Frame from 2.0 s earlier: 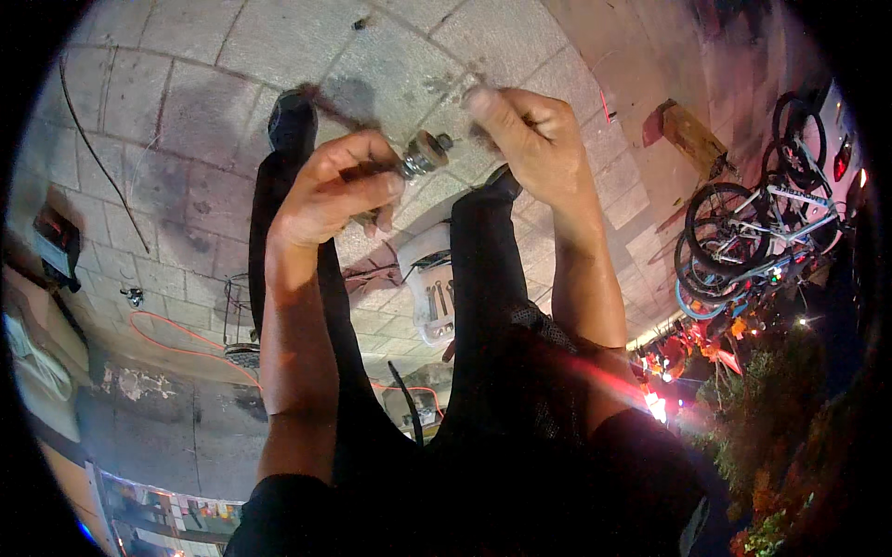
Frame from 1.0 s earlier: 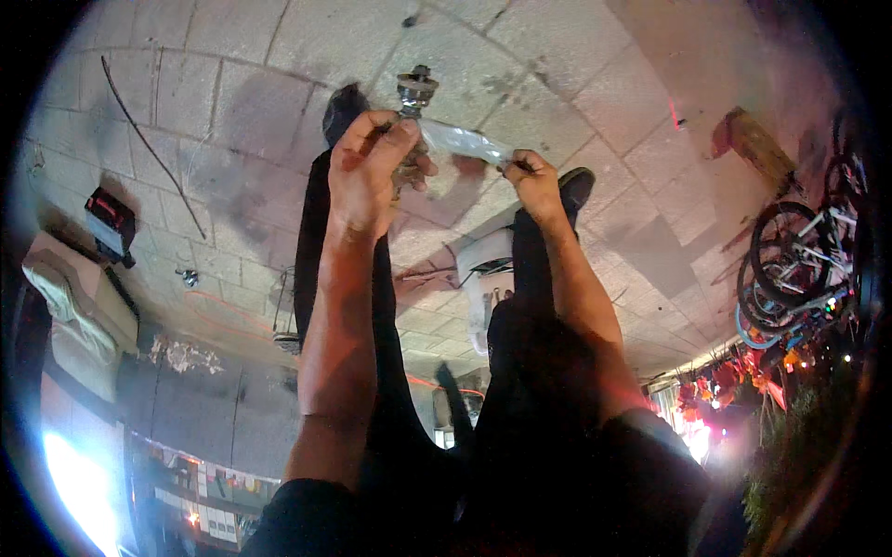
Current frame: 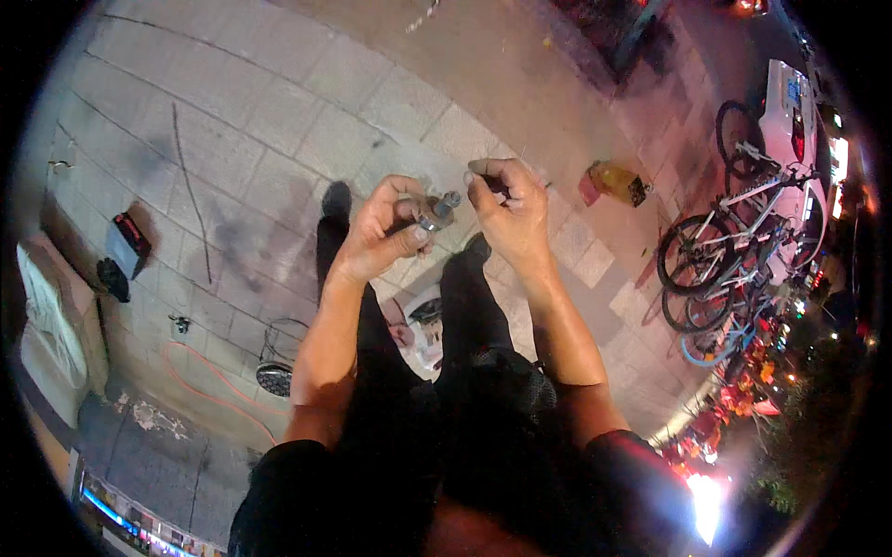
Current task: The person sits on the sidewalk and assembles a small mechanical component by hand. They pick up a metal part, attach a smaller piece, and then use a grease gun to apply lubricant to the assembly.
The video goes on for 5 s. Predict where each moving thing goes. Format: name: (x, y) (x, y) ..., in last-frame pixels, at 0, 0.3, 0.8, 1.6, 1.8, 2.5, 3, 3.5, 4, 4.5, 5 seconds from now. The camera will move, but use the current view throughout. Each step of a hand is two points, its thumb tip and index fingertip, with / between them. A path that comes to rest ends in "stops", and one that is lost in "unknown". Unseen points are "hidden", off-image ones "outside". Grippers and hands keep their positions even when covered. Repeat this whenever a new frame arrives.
metal bicycle axle with bearing cups: (431, 219) (427, 266) (443, 357) (473, 344) (481, 358) (483, 364) (485, 372) (489, 372) (485, 378) (468, 324) (461, 303)
narrow clear plastic bag: (443, 163) (413, 159) (477, 227) (642, 187) (668, 189) (580, 174) (553, 212) (550, 220) (644, 229) (604, 225) (561, 216)
left hand: (426, 232)/(426, 194) (431, 286)/(431, 219) (449, 369)/(451, 296) (480, 336)/(481, 268) (485, 339)/(495, 298) (449, 329)/(505, 324) (448, 330)/(514, 338) (460, 326)/(514, 344) (451, 322)/(517, 349) (452, 269)/(494, 292) (455, 265)/(477, 264)
right hand: (474, 181)/(476, 166) (478, 210)/(482, 191) (532, 255)/(544, 257) (559, 345)/(562, 361) (560, 338)/(567, 354) (570, 357)/(584, 346) (579, 381)/(607, 356) (574, 400)/(594, 394) (593, 376)/(606, 399) (541, 343)/(546, 322) (525, 319)/(520, 286)

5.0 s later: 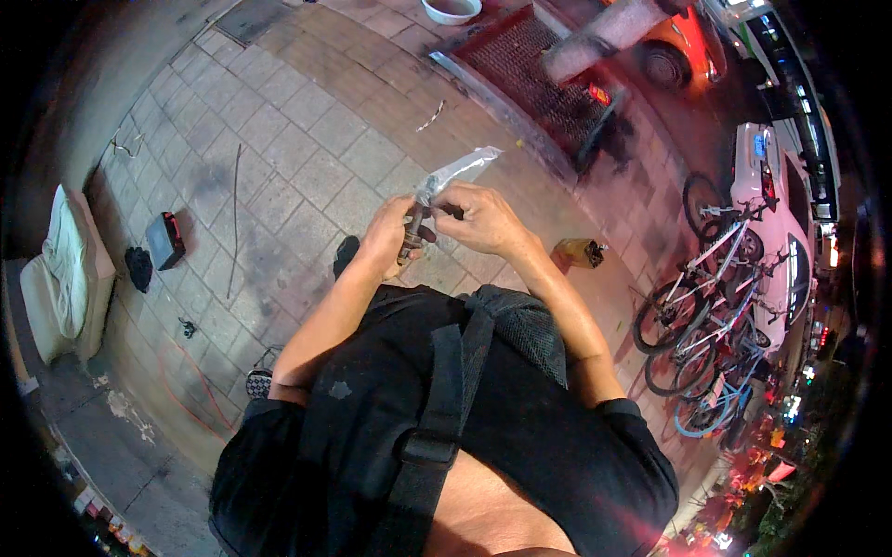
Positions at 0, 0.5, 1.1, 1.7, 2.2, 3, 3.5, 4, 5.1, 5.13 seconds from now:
metal bicycle axle with bearing cups: (414, 226) (428, 213) (410, 240) (413, 245) (419, 228) (436, 216) (456, 194) (456, 213) (435, 217) (436, 217)
narrow clear plastic bag: (456, 171) (464, 167) (419, 211) (412, 236) (416, 222) (429, 213) (448, 201) (444, 229) (441, 211) (441, 210)
left hand: (410, 197)/(423, 205) (424, 196)/(423, 192) (401, 226)/(417, 231) (400, 231)/(404, 230) (409, 211)/(413, 212) (416, 210)/(417, 204) (434, 188)/(434, 179) (435, 190)/(439, 183) (425, 233)/(440, 216) (424, 232)/(440, 216)
right hand: (441, 218)/(441, 208) (447, 212)/(448, 203) (431, 234)/(433, 228) (430, 237)/(432, 239) (431, 234)/(432, 217) (447, 234)/(450, 219) (472, 206)/(472, 195) (476, 211)/(462, 208) (470, 220)/(474, 198) (470, 220)/(473, 199)

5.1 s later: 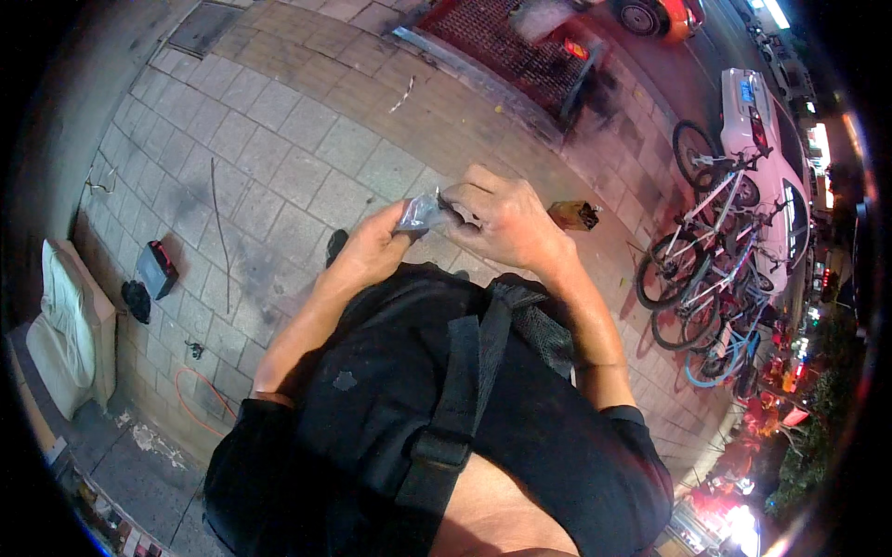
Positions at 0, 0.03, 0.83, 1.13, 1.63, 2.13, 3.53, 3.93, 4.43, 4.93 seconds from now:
metal bicycle axle with bearing cups: (417, 217) (417, 217) (374, 201) (355, 193) (334, 142) (338, 163) (339, 159) (346, 166) (363, 180) (452, 191)
narrow clear plastic bag: (421, 213) (421, 212) (375, 194) (350, 187) (327, 139) (322, 166) (332, 160) (337, 165) (355, 176) (455, 190)
left hand: (409, 235)/(422, 215) (407, 234)/(422, 215) (374, 214)/(389, 199) (354, 208)/(371, 192) (323, 156)/(344, 128) (321, 142)/(358, 157) (319, 133)/(361, 138) (328, 137)/(366, 143) (367, 191)/(382, 170) (462, 210)/(468, 178)
right hand: (453, 223)/(454, 199) (452, 223)/(453, 200) (406, 204)/(405, 171) (369, 197)/(370, 165) (343, 163)/(342, 136) (333, 185)/(327, 169) (333, 183)/(335, 163) (336, 182)/(341, 161) (355, 161)/(375, 153) (485, 190)/(489, 173)

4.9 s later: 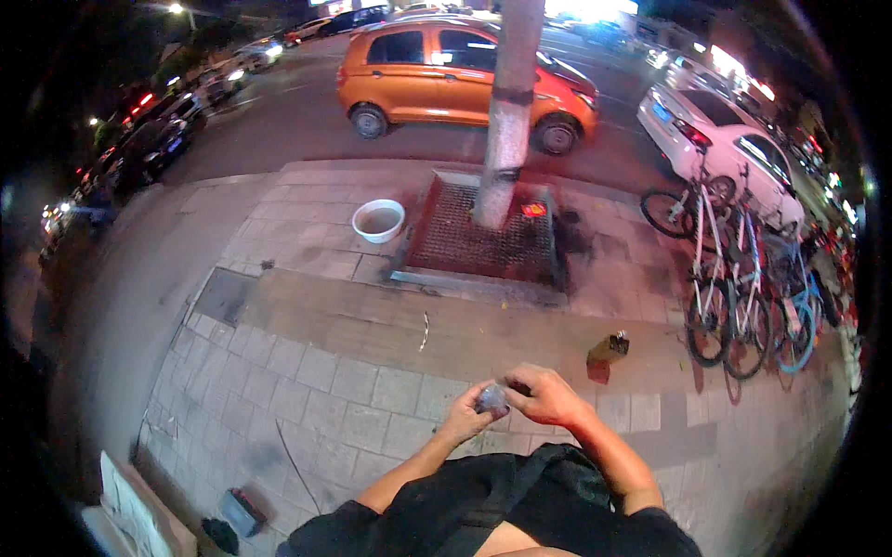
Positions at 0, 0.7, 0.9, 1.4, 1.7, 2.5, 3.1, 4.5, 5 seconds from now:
metal bicycle axle with bearing cups: (491, 401) (603, 384) (623, 371) (643, 360) (658, 379) (711, 427) (729, 496) hidden hidden
narrow clear plastic bag: (491, 401) (617, 378) (636, 365) (654, 359) (667, 379) (722, 421) (730, 494) hidden hidden
left hand: (504, 412)/(498, 387) (610, 395)/(612, 378) (622, 381)/(629, 368) (652, 354)/(639, 364) (663, 376)/(649, 378) (716, 412)/(709, 421) (737, 486)/(726, 496) unknown
right hand: (507, 395)/(506, 381) (646, 374)/(646, 369) (652, 366)/(657, 368) (661, 357)/(659, 372) (674, 377)/(661, 395) (727, 435)/(732, 426) (740, 510)/(753, 494) unknown

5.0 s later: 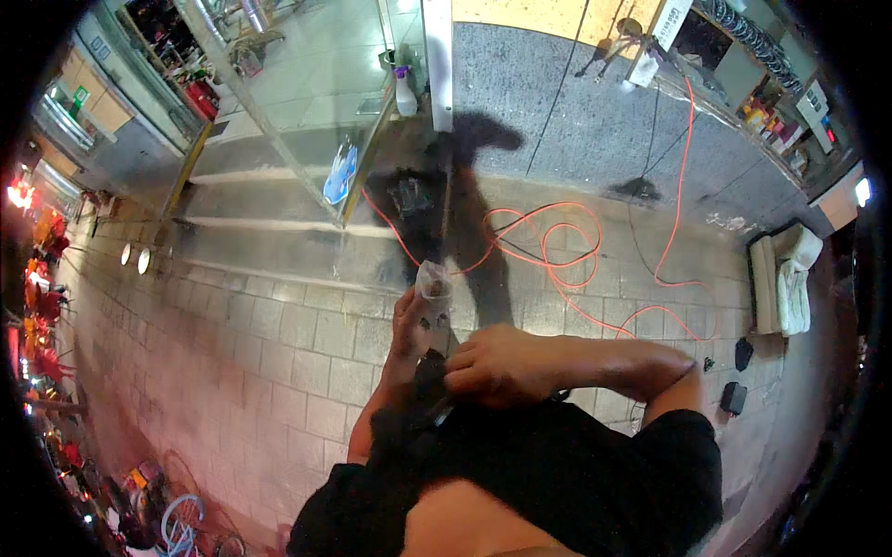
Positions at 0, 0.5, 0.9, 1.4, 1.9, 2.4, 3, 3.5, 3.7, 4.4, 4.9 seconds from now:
metal bicycle axle with bearing cups: (435, 294) (381, 242) (407, 187) (425, 170) (393, 198) (395, 297) (398, 323) (395, 309) (397, 308) (410, 302) (413, 296)
narrow clear plastic bag: (435, 294) (381, 242) (407, 187) (425, 170) (391, 197) (397, 299) (398, 326) (399, 313) (401, 312) (413, 308) (412, 299)
oil bottle with black nozzle and wire handle: hidden (427, 131) (427, 131) (430, 126) (404, 157) (380, 214) (357, 261) (361, 310) (370, 314) (371, 315) (375, 299)
left hand: (417, 290)/(434, 281) (362, 236)/(381, 234) (392, 187)/(406, 189) (414, 169)/(423, 175) (408, 196)/(395, 200) (412, 299)/(386, 306) (406, 325)/(393, 331) (420, 310)/(397, 325) (421, 311)/(399, 327) (426, 304)/(404, 319) (430, 295)/(413, 303)
right hand: (478, 398)/(461, 387) (406, 154)/(409, 165) (415, 122)/(416, 127) (418, 117)/(415, 123) (414, 156)/(418, 161) (384, 186)/(399, 189) (369, 249)/(370, 234) (387, 299)/(391, 297) (390, 298)/(396, 294) (407, 303)/(395, 299) (415, 290)/(401, 280)

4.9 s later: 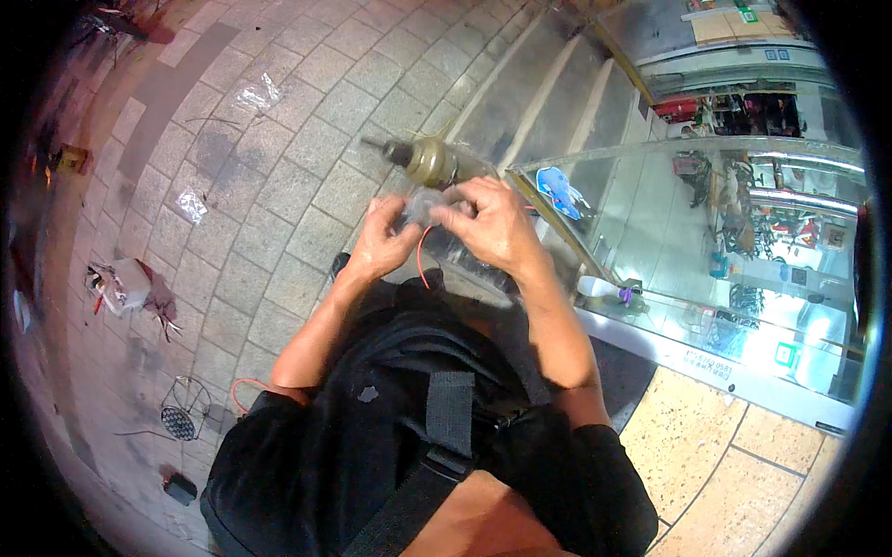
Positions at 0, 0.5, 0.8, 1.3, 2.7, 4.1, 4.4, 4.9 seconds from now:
metal bicycle axle with bearing cups: (422, 209) (430, 219) (429, 221) (395, 211) (414, 224) (403, 227) (402, 232) (405, 241)
narrow clear plastic bag: (422, 207) (431, 219) (429, 221) (395, 214) (417, 226) (405, 228) (406, 233) (408, 241)
oil bottle with black nozzle and wire handle: (440, 164) (447, 179) (449, 178) (512, 208) (566, 214) (580, 222) (584, 227) (588, 237)
left hand: (415, 229)/(413, 205) (424, 237)/(432, 223) (439, 237)/(437, 213) (421, 240)/(414, 216) (431, 252)/(412, 216) (423, 250)/(405, 212) (426, 256)/(407, 215) (432, 262)/(409, 212)
right hand: (438, 217)/(455, 204) (454, 223)/(467, 214) (449, 226)/(467, 221) (530, 230)/(548, 241) (545, 261)/(570, 274) (566, 271)/(583, 270) (568, 278)/(587, 278) (569, 291)/(591, 286)

